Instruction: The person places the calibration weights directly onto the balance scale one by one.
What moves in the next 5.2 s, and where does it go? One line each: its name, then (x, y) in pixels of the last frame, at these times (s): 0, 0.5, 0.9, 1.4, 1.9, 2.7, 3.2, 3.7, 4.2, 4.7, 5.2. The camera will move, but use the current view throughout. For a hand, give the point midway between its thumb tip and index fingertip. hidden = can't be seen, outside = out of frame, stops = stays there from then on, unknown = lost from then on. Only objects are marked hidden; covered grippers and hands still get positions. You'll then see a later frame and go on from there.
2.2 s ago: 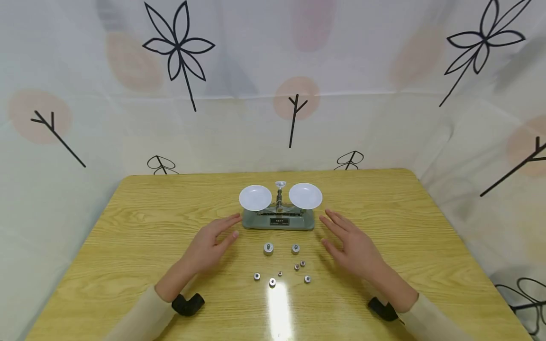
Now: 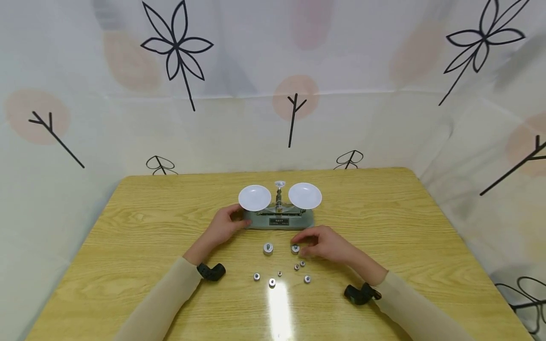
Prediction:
medium-large steel calibration weight: (295, 249) (295, 249) (296, 250) (296, 249) (298, 247) (306, 242) (315, 235) (325, 223) (341, 203) (347, 186) (336, 180)
right hand: (303, 250) (301, 253) (300, 253) (301, 253) (304, 250) (311, 245) (319, 238) (330, 224) (345, 205) (352, 187) (341, 181)

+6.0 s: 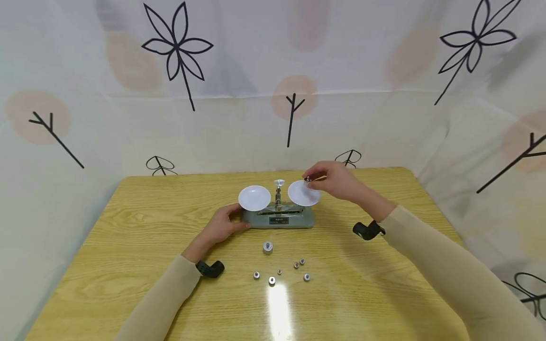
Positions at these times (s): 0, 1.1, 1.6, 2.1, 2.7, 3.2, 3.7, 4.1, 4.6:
medium-large steel calibration weight: (307, 181) (297, 192) stops
right hand: (313, 183) (303, 194) (305, 191) (314, 187) (337, 191) (338, 212) (321, 238) (308, 265) (307, 265)

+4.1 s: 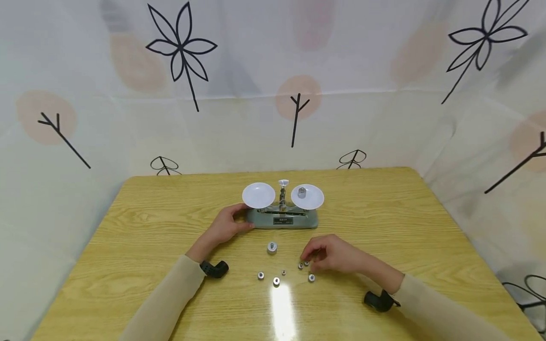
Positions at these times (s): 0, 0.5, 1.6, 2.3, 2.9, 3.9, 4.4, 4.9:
small steel calibration weight: (306, 263) (306, 263) (306, 263) (307, 260) (309, 251) (322, 225) (328, 210) (326, 205)
right hand: (313, 266) (312, 266) (311, 269) (313, 264) (315, 254) (329, 227) (333, 212) (332, 208)

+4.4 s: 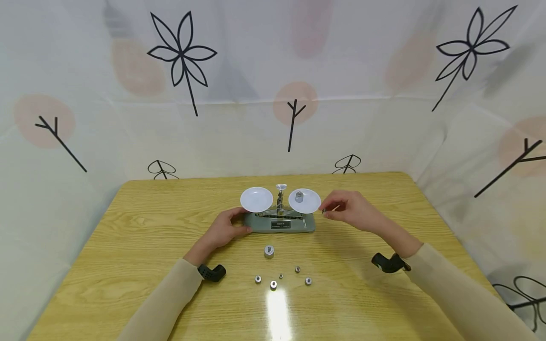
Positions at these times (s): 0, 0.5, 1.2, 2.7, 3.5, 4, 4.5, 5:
small steel calibration weight: (324, 212) (322, 208) (314, 199) (305, 198) stops
right hand: (330, 214) (328, 210) (321, 201) (315, 198) (324, 196) (331, 203) (334, 218) (327, 239)

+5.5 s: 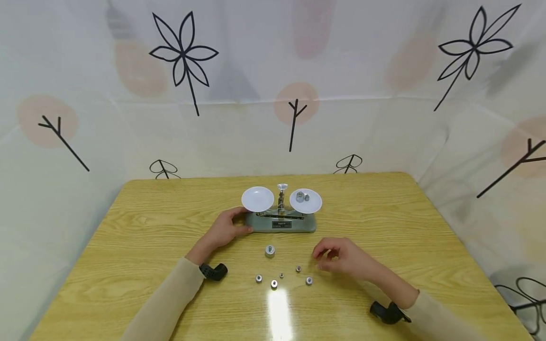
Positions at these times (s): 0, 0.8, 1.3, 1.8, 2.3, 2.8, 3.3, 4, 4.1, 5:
medium-small steel calibration weight: (309, 281) (309, 281) (310, 283) (310, 282) (311, 279) (313, 273) (320, 261) (324, 246) (324, 243) (324, 212)
right hand: (323, 264) (317, 286) (315, 288) (315, 286) (317, 284) (319, 277) (326, 265) (330, 249) (330, 247) (331, 214)

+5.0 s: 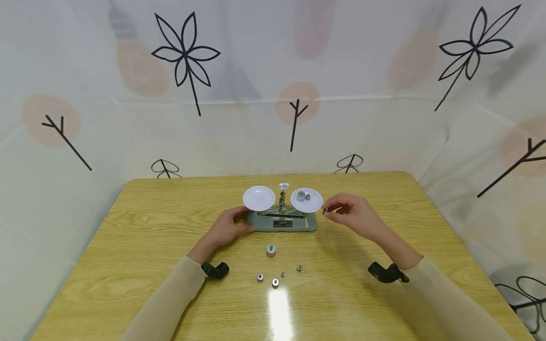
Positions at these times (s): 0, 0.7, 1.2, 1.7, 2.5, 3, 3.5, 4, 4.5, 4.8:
medium-small steel calibration weight: (325, 211) (322, 198) (317, 199) stops
right hand: (332, 214) (329, 201) (323, 202) (322, 202) (332, 201) (337, 213) (331, 231) (317, 258) (306, 273) (305, 276)

